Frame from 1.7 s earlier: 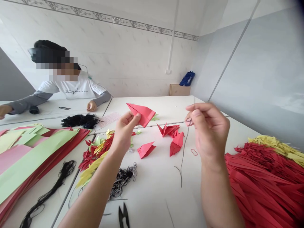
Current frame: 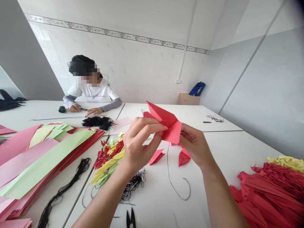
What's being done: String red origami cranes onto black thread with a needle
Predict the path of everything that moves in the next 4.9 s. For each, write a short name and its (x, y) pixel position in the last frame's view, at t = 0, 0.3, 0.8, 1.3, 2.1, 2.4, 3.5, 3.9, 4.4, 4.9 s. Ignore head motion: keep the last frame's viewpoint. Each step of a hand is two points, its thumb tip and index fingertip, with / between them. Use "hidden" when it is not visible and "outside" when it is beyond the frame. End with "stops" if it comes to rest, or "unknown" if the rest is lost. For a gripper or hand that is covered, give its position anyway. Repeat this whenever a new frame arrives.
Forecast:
red origami crane: (166, 124) (167, 123) (165, 133) (165, 132) (166, 134) (166, 134) (174, 157) (179, 158) (180, 159) (182, 160)
black thread with needle: (170, 177) (170, 177) (170, 181) (168, 182) (170, 183) (168, 182) (183, 194) hidden hidden hidden
left hand: (162, 132)/(166, 133) (168, 130)/(153, 105) (168, 135)/(165, 141) (170, 138)/(165, 140) (170, 140)/(164, 143) (169, 140)/(164, 142) (166, 147)/(171, 146) (174, 152)/(180, 158) (177, 154)/(182, 167) (175, 153)/(182, 166)
right hand: (173, 133)/(172, 137) (174, 133)/(173, 127) (175, 146)/(176, 135) (175, 142)/(173, 145) (176, 142)/(174, 144) (175, 143)/(174, 145) (176, 147)/(177, 145) (176, 145)/(179, 148) (179, 145)/(179, 148) (182, 141)/(182, 148)

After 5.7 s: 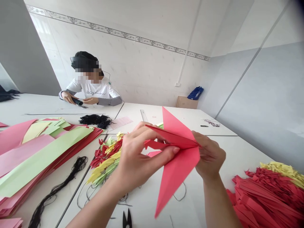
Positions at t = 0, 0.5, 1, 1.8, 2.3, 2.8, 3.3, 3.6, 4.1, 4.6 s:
red origami crane: (180, 149) (174, 142) (177, 144) (170, 143) (169, 143) (169, 143) (170, 143) (170, 143) (172, 140) (171, 138)
black thread with needle: (182, 195) (172, 188) (173, 189) (172, 190) (168, 189) (168, 190) (169, 190) (169, 190) (168, 189) (166, 189)
left hand: (177, 146)/(173, 151) (177, 146)/(165, 149) (177, 151)/(169, 152) (170, 155)/(162, 147) (171, 154)/(161, 147) (170, 153)/(163, 146) (171, 153)/(160, 146) (174, 152)/(160, 147) (175, 141)/(168, 147) (176, 143)/(170, 147)
right hand: (183, 148)/(184, 147) (184, 155)/(183, 149) (185, 155)/(184, 154) (185, 153)/(194, 141) (182, 153)/(195, 142) (181, 152)/(194, 141) (183, 152)/(191, 141) (181, 152)/(192, 141) (178, 147)/(188, 143) (177, 148)/(185, 145)

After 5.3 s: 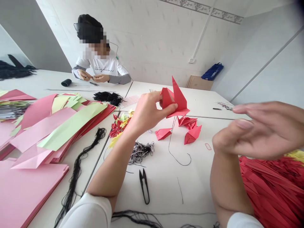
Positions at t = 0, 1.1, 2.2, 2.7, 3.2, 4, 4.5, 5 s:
red origami crane: (175, 103) (173, 109) (179, 116) (178, 116) (179, 116) (177, 119) (166, 127) (159, 119)
black thread with needle: (170, 151) (163, 147) (172, 154) (172, 154) (174, 155) (181, 153) (221, 106) (179, 151)
black thread snips: (144, 186) (181, 167) (194, 112) (195, 112) (196, 113) (217, 110) (292, 90) (225, 106)
left hand: (176, 105)/(171, 108) (171, 108)/(165, 112) (175, 110)/(169, 115) (176, 111)/(170, 115) (175, 111)/(171, 115) (174, 118)/(168, 121) (161, 126)/(158, 126) (157, 120)/(152, 120)
right hand: (230, 116)/(225, 109) (187, 166)/(178, 159) (197, 118)/(195, 113) (198, 118)/(196, 113) (199, 119)/(198, 114) (214, 113)/(214, 109) (288, 99)/(274, 100) (224, 109)/(217, 105)

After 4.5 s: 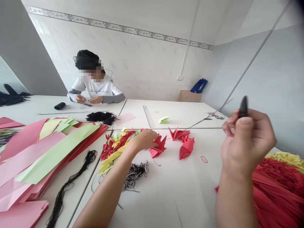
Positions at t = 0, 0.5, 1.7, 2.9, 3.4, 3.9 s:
red origami crane: (160, 143) (152, 136) (159, 137) (169, 152) (172, 160) (165, 147)
black thread with needle: (197, 124) (168, 171) (169, 166) hidden (235, 134) (219, 133)
black thread snips: (244, 109) (202, 122) (150, 198) stops
left hand: (155, 143)/(151, 143) (150, 137)/(145, 138) (155, 139)/(149, 139) (164, 154)/(161, 151) (168, 164)/(166, 163) (195, 166)/(196, 161)
right hand: (245, 115)/(237, 115) (202, 125)/(197, 121) (175, 163)/(177, 167) unknown

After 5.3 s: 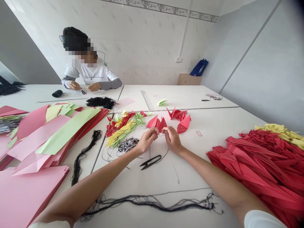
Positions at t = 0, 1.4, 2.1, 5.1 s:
black thread with needle: (161, 157) (164, 151) (158, 149) (162, 149)
right hand: (165, 131)/(161, 132) (165, 128)/(164, 131) (160, 133)/(159, 135) (164, 126)/(160, 124)

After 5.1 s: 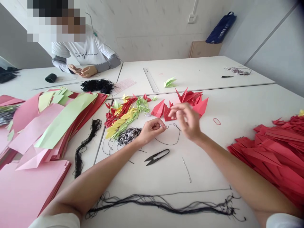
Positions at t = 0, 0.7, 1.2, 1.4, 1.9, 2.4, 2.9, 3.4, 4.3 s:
left hand: (168, 127)/(163, 129) (161, 126)/(158, 128) stops
right hand: (173, 116)/(168, 113) (166, 126)/(167, 130) (170, 121)/(165, 121) (168, 122)/(165, 121) (168, 122)/(167, 124) stops

